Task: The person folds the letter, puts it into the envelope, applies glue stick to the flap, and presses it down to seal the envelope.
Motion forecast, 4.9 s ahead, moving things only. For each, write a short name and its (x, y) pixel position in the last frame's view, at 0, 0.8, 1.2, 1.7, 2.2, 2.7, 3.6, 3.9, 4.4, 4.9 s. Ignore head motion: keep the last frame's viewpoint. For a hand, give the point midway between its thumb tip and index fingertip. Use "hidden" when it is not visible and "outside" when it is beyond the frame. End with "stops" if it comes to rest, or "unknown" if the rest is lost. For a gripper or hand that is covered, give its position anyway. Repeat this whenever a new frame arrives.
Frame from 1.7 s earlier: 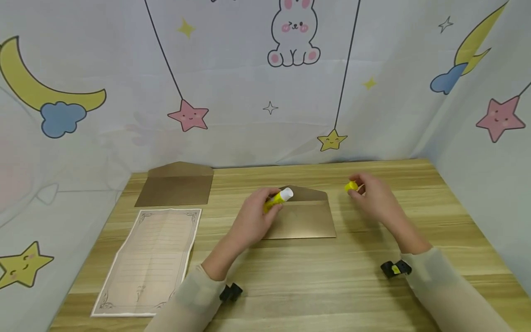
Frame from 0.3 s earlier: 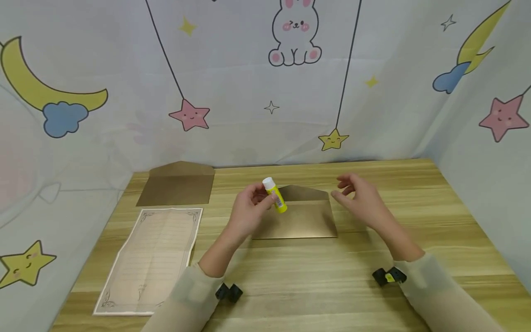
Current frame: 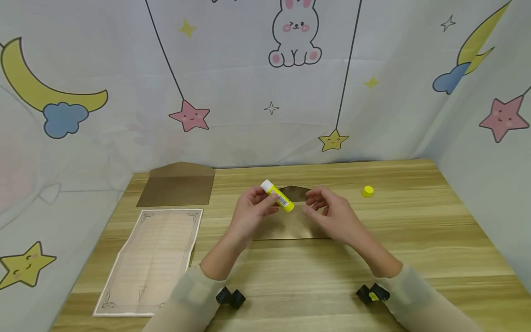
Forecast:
right hand: (299, 201) (289, 206) stops

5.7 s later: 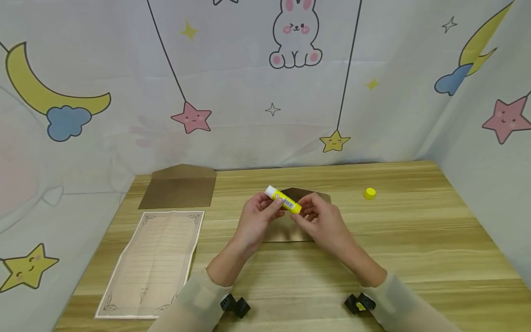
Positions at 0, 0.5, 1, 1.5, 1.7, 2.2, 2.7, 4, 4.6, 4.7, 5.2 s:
yellow glue stick: (284, 200) (283, 200) (283, 199) (287, 196) (296, 189) (317, 188) (314, 198) (290, 208) (304, 206) (300, 207) (283, 208)
left hand: (277, 198) (277, 197) (277, 197) (280, 197) (276, 194) (266, 205) (266, 216) stops
right hand: (291, 211) (291, 208) (290, 209) (294, 200) (301, 192) (318, 184) (310, 192) (282, 202) (296, 201) (292, 202) (275, 203)

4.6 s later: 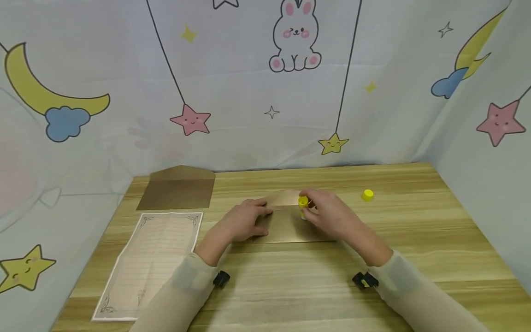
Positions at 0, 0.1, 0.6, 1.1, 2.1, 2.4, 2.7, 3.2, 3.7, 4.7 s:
yellow glue stick: (303, 207) (299, 209) (282, 209) (303, 207) (289, 209) (302, 208) (310, 202) (313, 192) (302, 188) (284, 185)
left hand: (266, 220) (266, 220) (266, 220) (266, 220) (266, 220) (266, 220) (267, 220) (270, 214) (283, 196) (278, 182)
right hand: (295, 202) (291, 204) (274, 204) (295, 204) (281, 205) (294, 203) (304, 194) (314, 186) (306, 186) (293, 194)

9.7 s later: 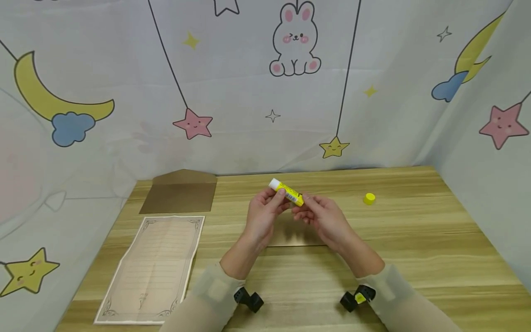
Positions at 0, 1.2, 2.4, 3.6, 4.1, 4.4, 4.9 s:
yellow glue stick: (287, 192) (273, 189) (276, 202) (283, 202) (282, 204) (285, 205) (285, 208)
yellow glue stick cap: (369, 198) hidden (351, 193) (299, 198) (298, 199) (295, 202) (296, 204)
left hand: (281, 189) (271, 186) (275, 201) (280, 203) (282, 204) (284, 206) (286, 208)
right hand: (295, 198) (342, 181) (343, 191) (294, 199) stops

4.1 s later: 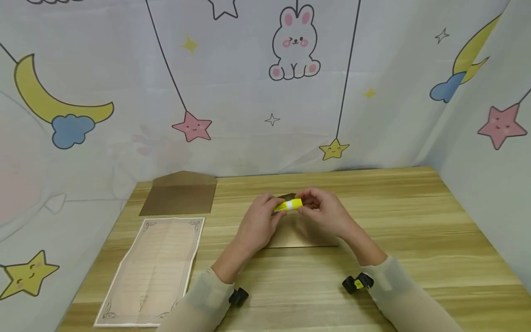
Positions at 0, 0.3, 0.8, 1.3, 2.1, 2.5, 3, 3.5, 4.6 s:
yellow glue stick: (281, 207) (284, 208) (284, 211) (279, 203) (280, 205) (286, 205) (288, 206) (303, 196) (361, 188)
yellow glue stick cap: (297, 203) (294, 205) (295, 208) (288, 195) (271, 193) (273, 197) (276, 197) (291, 187) (352, 182)
left hand: (281, 207) (283, 209) (285, 211) (280, 202) (276, 200) (279, 203) (281, 204) (273, 196) (263, 202)
right hand: (292, 204) (291, 205) (293, 206) (292, 198) (285, 207) (283, 211) (284, 210) (299, 200) (355, 191)

